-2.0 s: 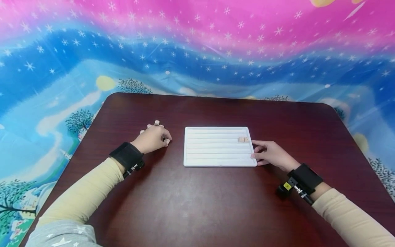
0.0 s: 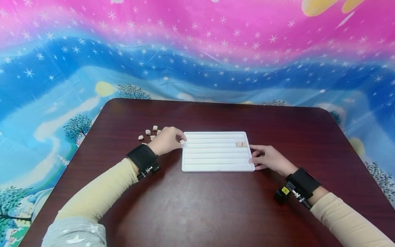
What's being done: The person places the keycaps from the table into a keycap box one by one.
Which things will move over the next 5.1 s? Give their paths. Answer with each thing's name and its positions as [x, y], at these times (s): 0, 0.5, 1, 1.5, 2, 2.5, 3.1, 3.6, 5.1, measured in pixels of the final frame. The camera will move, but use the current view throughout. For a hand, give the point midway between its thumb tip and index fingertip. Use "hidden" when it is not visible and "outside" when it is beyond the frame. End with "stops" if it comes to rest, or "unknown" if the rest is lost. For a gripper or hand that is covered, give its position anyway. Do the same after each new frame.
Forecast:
small beige keycap: [183, 142] [193, 141] [205, 139] [216, 138] [226, 140] [230, 142] [235, 144] stops
left hand: [186, 144] [197, 142] [208, 141] [219, 140] [227, 142] [233, 143] [235, 144] [237, 144] [234, 141]

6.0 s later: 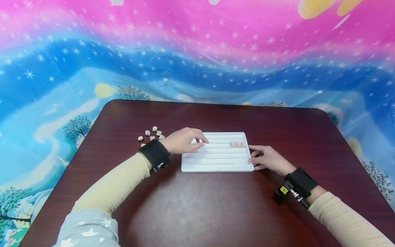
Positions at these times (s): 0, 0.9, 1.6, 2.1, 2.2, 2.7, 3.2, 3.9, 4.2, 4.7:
small beige keycap: [143, 145] [143, 145] [143, 145] [144, 145] [144, 145] [143, 143] [149, 139] [175, 138] [184, 138] [196, 137]
left hand: [207, 145] [155, 142] [147, 146] [148, 147] [148, 147] [147, 143] [152, 141] [179, 138] [190, 139] [201, 139]

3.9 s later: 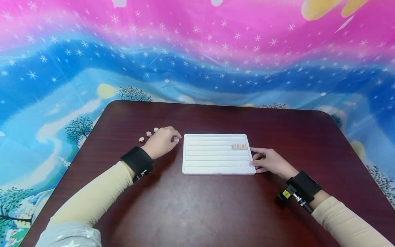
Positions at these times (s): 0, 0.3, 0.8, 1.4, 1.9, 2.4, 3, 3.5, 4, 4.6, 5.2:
small beige keycap: [176, 139] [186, 139] [197, 138] [211, 141] [218, 142] [226, 142] [231, 146] stops
left hand: [180, 140] [191, 140] [202, 140] [215, 143] [222, 144] [229, 143] [232, 145] [232, 145] [233, 146] [234, 145] [225, 136]

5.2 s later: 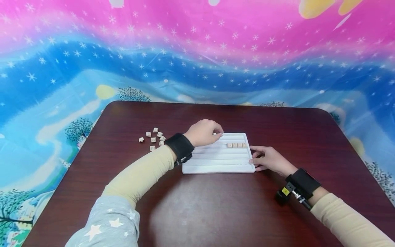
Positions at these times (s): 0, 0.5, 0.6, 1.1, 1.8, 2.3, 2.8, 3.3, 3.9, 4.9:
small beige keycap: [152, 148] hidden hidden hidden [152, 148] [151, 146] [152, 145] [154, 144] [166, 140] [190, 136]
left hand: [224, 135] [194, 131] [187, 132] [163, 144] [157, 149] [155, 147] [155, 145] [157, 145] [171, 141] [195, 137]

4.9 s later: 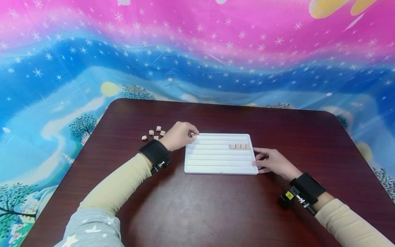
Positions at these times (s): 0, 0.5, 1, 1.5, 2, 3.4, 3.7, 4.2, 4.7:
small beige keycap: [194, 136] [203, 137] [209, 138] [218, 141] [224, 143] [228, 146] stops
left hand: [198, 137] [208, 140] [214, 140] [222, 142] [228, 144] [229, 144] [229, 144] [229, 144] [224, 139]

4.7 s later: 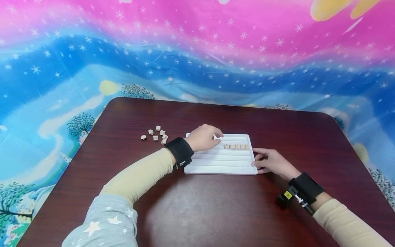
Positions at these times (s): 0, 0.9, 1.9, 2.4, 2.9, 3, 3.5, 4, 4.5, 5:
small beige keycap: [156, 138] [156, 138] [156, 138] [156, 139] [156, 139] [155, 139] [156, 136] [163, 136] [171, 137] [180, 139]
left hand: [224, 139] [177, 134] [160, 138] [158, 138] [158, 139] [157, 139] [158, 136] [165, 136] [173, 137] [182, 140]

